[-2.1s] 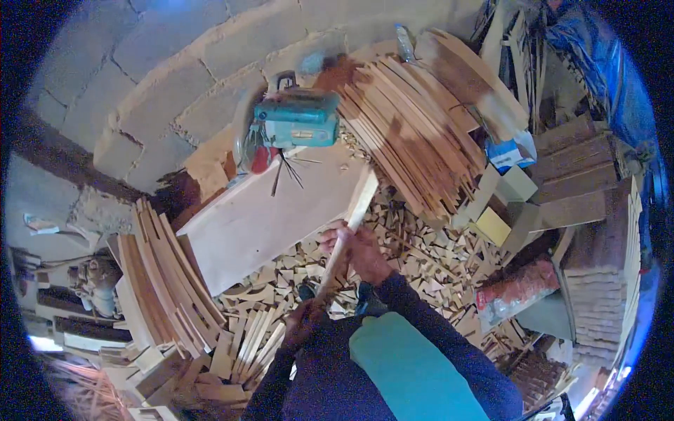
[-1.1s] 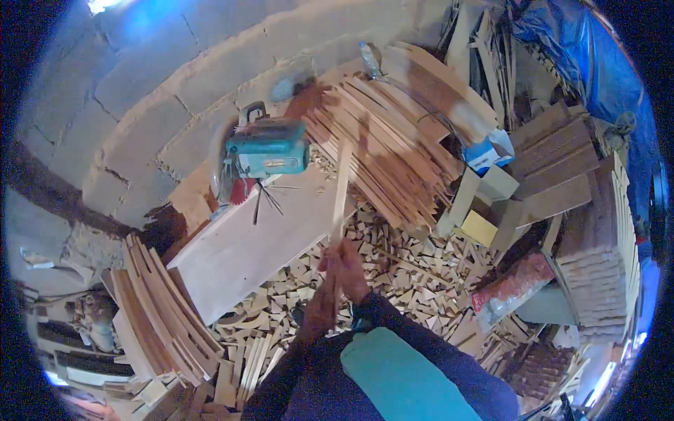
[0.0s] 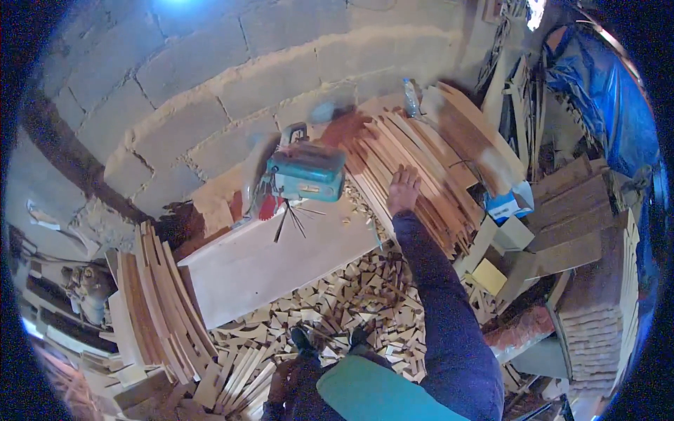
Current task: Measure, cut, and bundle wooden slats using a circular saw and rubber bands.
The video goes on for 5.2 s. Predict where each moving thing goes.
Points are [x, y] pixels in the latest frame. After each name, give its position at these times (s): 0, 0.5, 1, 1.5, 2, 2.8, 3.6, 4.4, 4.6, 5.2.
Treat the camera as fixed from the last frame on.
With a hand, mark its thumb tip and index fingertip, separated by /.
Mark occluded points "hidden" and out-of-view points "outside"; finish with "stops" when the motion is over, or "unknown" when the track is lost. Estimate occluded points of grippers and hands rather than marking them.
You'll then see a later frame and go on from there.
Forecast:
pair of wooden slats: hidden hidden [175, 300] [188, 302] [199, 300] [241, 301] [237, 319] [256, 312] [256, 309] [267, 309]
left hand: [298, 371]/[296, 362] [249, 358]/[237, 348] [213, 341]/[212, 341] [240, 383]/[239, 379] [250, 370]/[256, 370] [237, 334]/[242, 332] [241, 333]/[245, 326] [256, 317]/[258, 318] [261, 315]/[264, 319] [281, 347]/[275, 348]
right hand: [397, 185]/[404, 165] [405, 181]/[386, 180] [310, 336]/[307, 333] [224, 343]/[225, 347] [245, 342]/[245, 343] [289, 347]/[288, 353] [290, 338]/[292, 343] [284, 339]/[287, 337] [294, 339]/[296, 336] [271, 307]/[273, 306]

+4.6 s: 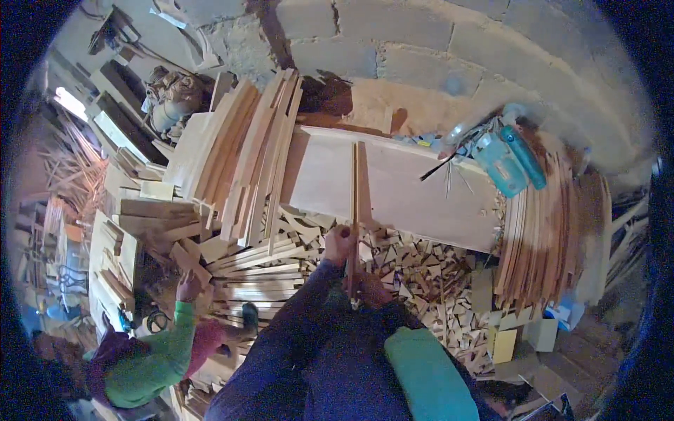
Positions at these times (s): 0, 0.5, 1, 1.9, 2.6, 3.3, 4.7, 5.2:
pair of wooden slats: [354, 219] [367, 228] [374, 240] [406, 225] [363, 155] [385, 156] [365, 152] [379, 156]
left hand: [356, 229]/[352, 233] [347, 267]/[340, 265] [332, 274]/[332, 267] [358, 235]/[367, 226] [336, 157]/[344, 150] [353, 147]/[360, 136] [392, 155]/[401, 137] [398, 156]/[401, 147]
right hand: [353, 266]/[355, 265] [368, 228]/[366, 227] [406, 219]/[422, 209] [456, 227]/[462, 225] [414, 171]/[416, 169] [440, 174]/[441, 170] [453, 276]/[456, 273] [520, 141]/[536, 133]

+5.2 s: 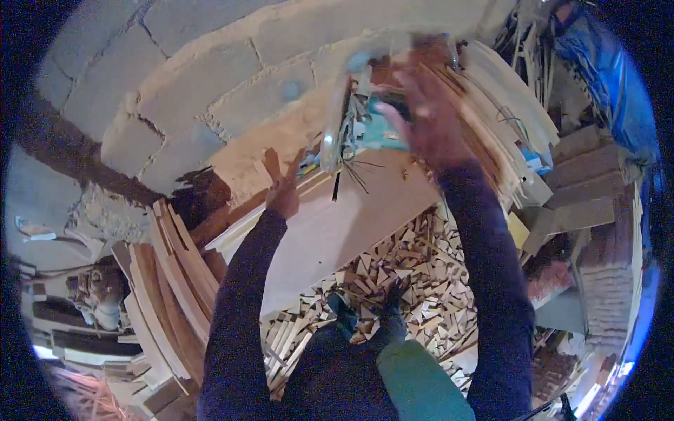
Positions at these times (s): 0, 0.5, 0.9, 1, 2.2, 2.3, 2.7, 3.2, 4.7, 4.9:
pair of wooden slats: [279, 203] [281, 205] [267, 205] [266, 205] [249, 218] [304, 205] [256, 211] [275, 214] [385, 210] [367, 210]
teal circular miter saw: [384, 121] [387, 125] [372, 121] [367, 125] [325, 130] [397, 132] [350, 121] [369, 122] [375, 87] [375, 87]
left hand: [294, 193]/[289, 183] [300, 197]/[294, 183] [285, 199]/[278, 181] [282, 197]/[277, 180] [264, 191]/[263, 185] [316, 201]/[304, 187] [215, 266]/[203, 263] [243, 256]/[229, 243] [391, 250]/[385, 250] [373, 258]/[366, 258]
right hand: [390, 103]/[400, 79] [387, 112]/[385, 91] [372, 111]/[371, 87] [368, 122]/[368, 97] [370, 102]/[352, 83] [408, 122]/[400, 100] [369, 97]/[352, 68] [400, 111]/[379, 88] [522, 235]/[523, 232] [496, 282]/[492, 283]

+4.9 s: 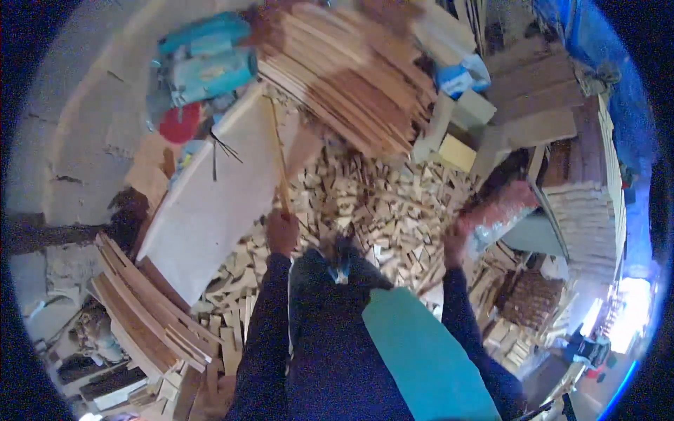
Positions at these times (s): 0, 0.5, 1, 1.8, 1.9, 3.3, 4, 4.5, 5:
pair of wooden slats: [281, 171] [285, 174] [338, 123] [365, 78] [373, 77] hidden hidden hidden hidden
long thin wooden slat: [398, 196] [398, 196] hidden hidden hidden [437, 210] [547, 188] [533, 156] [528, 122]
left hand: [292, 217]/[287, 218] [292, 222]/[287, 216] [360, 200]/[352, 197] [376, 66]/[369, 64] [370, 75]/[358, 69] [416, 209]/[414, 208] [476, 219]/[475, 214] [456, 208]/[456, 205] [441, 210]/[440, 212]
right hand: [455, 223]/[449, 224] [407, 279]/[407, 280] [423, 266]/[424, 265] [451, 267]/[445, 271] [448, 275]/[446, 273] [429, 248]/[423, 251] [529, 196]/[525, 190] [507, 174]/[499, 167] [529, 106]/[521, 102]

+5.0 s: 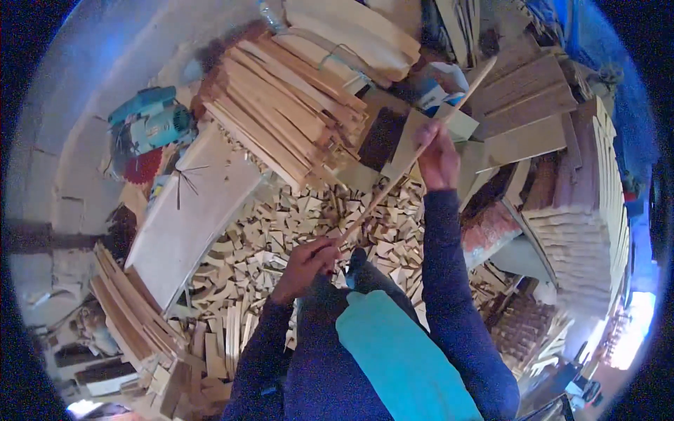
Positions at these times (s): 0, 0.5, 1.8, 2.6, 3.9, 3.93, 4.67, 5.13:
long thin wooden slat: [418, 154] [342, 107] [369, 148] [336, 139] [317, 152] [318, 152] [325, 109] [348, 119]
wooden slat: hidden hidden [290, 127] [319, 132] [305, 149] [306, 149] [278, 137] [263, 136]
left hand: [335, 252]/[340, 251] [309, 233]/[316, 230] [307, 137]/[293, 138] [328, 190]/[328, 190] [328, 197]/[325, 197] [329, 198]/[326, 198] [310, 174]/[311, 175] [285, 167]/[281, 159]
right hand: [445, 129]/[434, 125] [347, 106]/[335, 101] [376, 171]/[372, 172] [339, 152]/[333, 150] [325, 165]/[322, 164] [325, 165]/[323, 165] [336, 102]/[329, 103] [358, 120]/[345, 125]

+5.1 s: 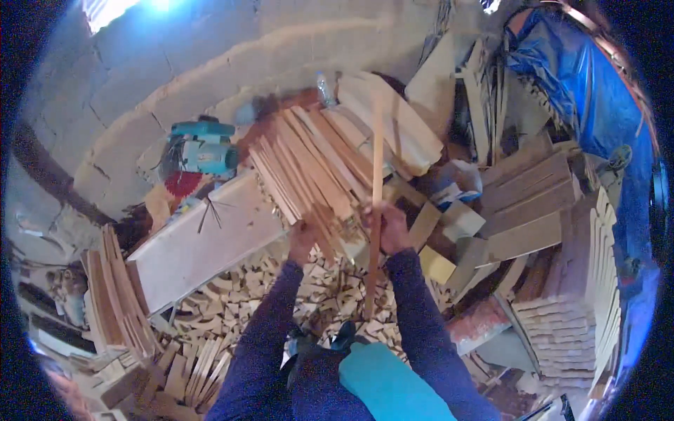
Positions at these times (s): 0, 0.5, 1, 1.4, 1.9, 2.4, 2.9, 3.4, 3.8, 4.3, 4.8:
long thin wooden slat: [377, 202] [384, 201] [377, 212] [362, 209] [358, 215] [363, 212] [368, 210] [381, 214] [379, 212] [375, 210] [396, 213]
wooden slat: hidden hidden [302, 204] [275, 201] [354, 211] [360, 209] [364, 208] [379, 212] [376, 209] [372, 208] [300, 202]
left hand: [311, 228]/[310, 220] [302, 201]/[304, 199] [319, 207]/[314, 209] [291, 203]/[286, 202] [348, 254]/[344, 247] [350, 261]/[347, 254] [354, 262]/[350, 254] [361, 267]/[359, 263] [360, 274]/[356, 270] [357, 276]/[355, 269] [307, 223]/[313, 218]
right hand: [385, 205]/[373, 206] [391, 206]/[376, 203] [383, 218]/[371, 215] [368, 216]/[356, 211] [364, 215]/[352, 211] [367, 218]/[356, 216] [372, 218]/[361, 217] [384, 228]/[370, 220] [383, 233]/[367, 231] [377, 235]/[364, 235] [397, 231]/[388, 230]

